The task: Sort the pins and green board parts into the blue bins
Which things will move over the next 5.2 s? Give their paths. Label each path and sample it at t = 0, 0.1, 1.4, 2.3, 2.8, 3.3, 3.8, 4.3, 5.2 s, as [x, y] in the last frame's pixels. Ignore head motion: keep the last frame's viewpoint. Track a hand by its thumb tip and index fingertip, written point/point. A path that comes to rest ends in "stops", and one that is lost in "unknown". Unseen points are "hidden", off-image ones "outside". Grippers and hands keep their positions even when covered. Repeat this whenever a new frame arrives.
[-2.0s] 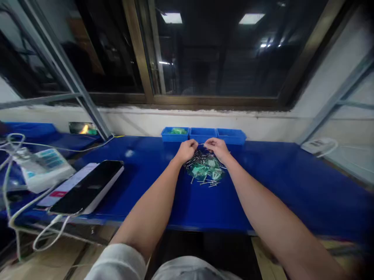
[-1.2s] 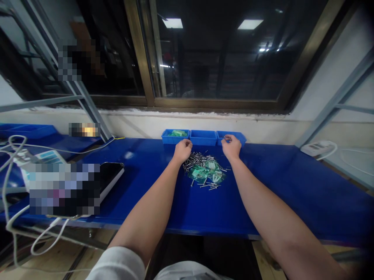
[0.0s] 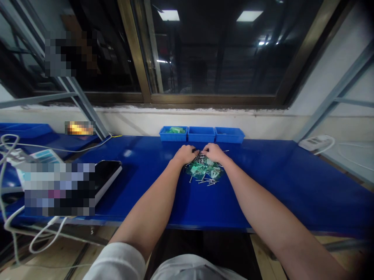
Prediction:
left hand: [199, 152]/[197, 152] [199, 151]/[197, 151] [196, 147]/[198, 149] [195, 147]/[195, 143] [191, 144]/[187, 134] [192, 144]/[187, 134] [201, 152]/[198, 149] [201, 152]/[199, 151] [199, 147]/[199, 150]
right hand: [202, 152]/[203, 155] [202, 151]/[203, 155] [204, 145]/[204, 146] [213, 144]/[220, 130] [213, 145]/[222, 133] [215, 144]/[222, 132] [203, 151]/[203, 151] [204, 153]/[204, 155] [202, 151]/[200, 149]

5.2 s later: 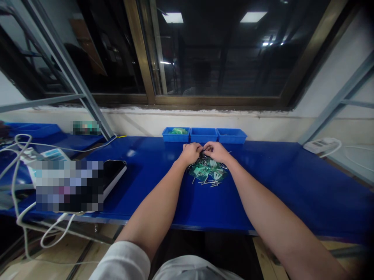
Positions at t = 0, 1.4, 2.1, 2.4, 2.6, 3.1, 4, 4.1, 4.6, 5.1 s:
silver metal pin: hidden hidden hidden hidden hidden hidden [205, 145] [206, 145] [221, 136] hidden
left hand: [202, 148]/[202, 151] [200, 147]/[199, 142] [205, 153]/[205, 151] [204, 154]/[204, 155] [203, 154]/[205, 154] [203, 154]/[205, 153] [202, 146]/[204, 148] [202, 146]/[204, 148] [201, 145]/[201, 143] [200, 148]/[201, 143]
right hand: [204, 152]/[203, 150] [209, 144]/[213, 133] [208, 146]/[208, 142] [206, 153]/[203, 152] [207, 153]/[204, 154] [206, 152]/[207, 154] [208, 143]/[209, 144] [208, 143]/[209, 144] [219, 137]/[218, 135] [220, 140]/[228, 131]

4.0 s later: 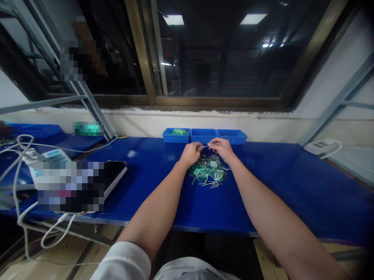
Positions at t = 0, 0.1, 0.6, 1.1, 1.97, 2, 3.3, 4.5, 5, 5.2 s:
silver metal pin: [206, 146] [206, 146] [222, 137] hidden hidden hidden hidden hidden hidden hidden
right hand: [208, 144]/[210, 145] [209, 144]/[209, 145] [219, 138]/[218, 136] [221, 141]/[228, 132] [207, 154]/[207, 148] [206, 155]/[206, 150] [207, 146]/[207, 146] [218, 147]/[224, 134] [207, 157]/[205, 156] [207, 157]/[206, 157]

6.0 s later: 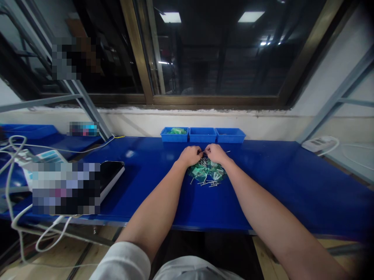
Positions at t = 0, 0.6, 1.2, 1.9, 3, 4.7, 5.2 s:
silver metal pin: [203, 151] [205, 145] [209, 141] hidden hidden hidden hidden
silver metal pin: hidden hidden hidden hidden [205, 149] [222, 137] hidden
left hand: [202, 154]/[201, 153] [201, 146]/[203, 145] [202, 147]/[201, 143] [200, 150]/[199, 147] [204, 151]/[205, 149] [199, 146]/[198, 142] [198, 149]/[198, 146]
right hand: [207, 152]/[205, 154] [207, 141]/[207, 150] [210, 140]/[210, 142] [215, 143]/[222, 132] [207, 149]/[206, 150] [221, 139]/[220, 135] [220, 142]/[223, 132]

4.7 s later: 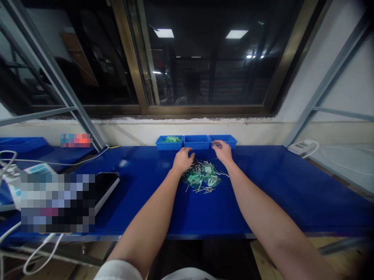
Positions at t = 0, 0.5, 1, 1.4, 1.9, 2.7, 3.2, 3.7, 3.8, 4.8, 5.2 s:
left hand: [193, 154]/[193, 150] [193, 157]/[192, 154] [195, 159]/[194, 158] [194, 161]/[194, 159] [195, 161]/[195, 159] [197, 158]/[198, 159] [195, 157]/[197, 158] [198, 157]/[199, 157] [198, 156]/[198, 154] [194, 157]/[193, 154] [199, 161]/[197, 159]
right hand: [214, 146]/[213, 142] [213, 149]/[215, 139] [206, 162]/[205, 162] [205, 163]/[205, 163] [205, 163]/[204, 164] [201, 158]/[200, 157] [201, 158]/[199, 155] [202, 156]/[201, 154] [204, 153]/[203, 152] [209, 151]/[214, 140] [201, 162]/[201, 162]

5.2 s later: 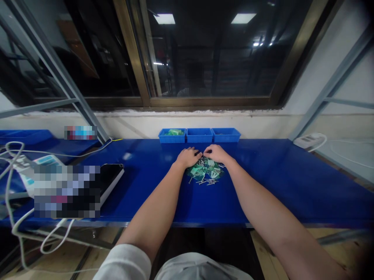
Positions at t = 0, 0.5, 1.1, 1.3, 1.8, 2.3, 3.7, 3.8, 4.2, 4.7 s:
silver metal pin: hidden hidden [204, 147] [202, 147] [216, 138] hidden hidden hidden hidden hidden
left hand: [202, 154]/[199, 151] [201, 152]/[201, 149] [200, 148]/[202, 147] [199, 148]/[201, 148] [198, 147]/[197, 143] [197, 150]/[196, 147] [199, 153]/[198, 152] [199, 153]/[198, 152] [199, 150]/[199, 145] [201, 148]/[203, 147]
right hand: [204, 155]/[204, 155] [205, 151]/[203, 153] [206, 144]/[208, 152] [205, 144]/[206, 150] [213, 139]/[213, 138] unknown

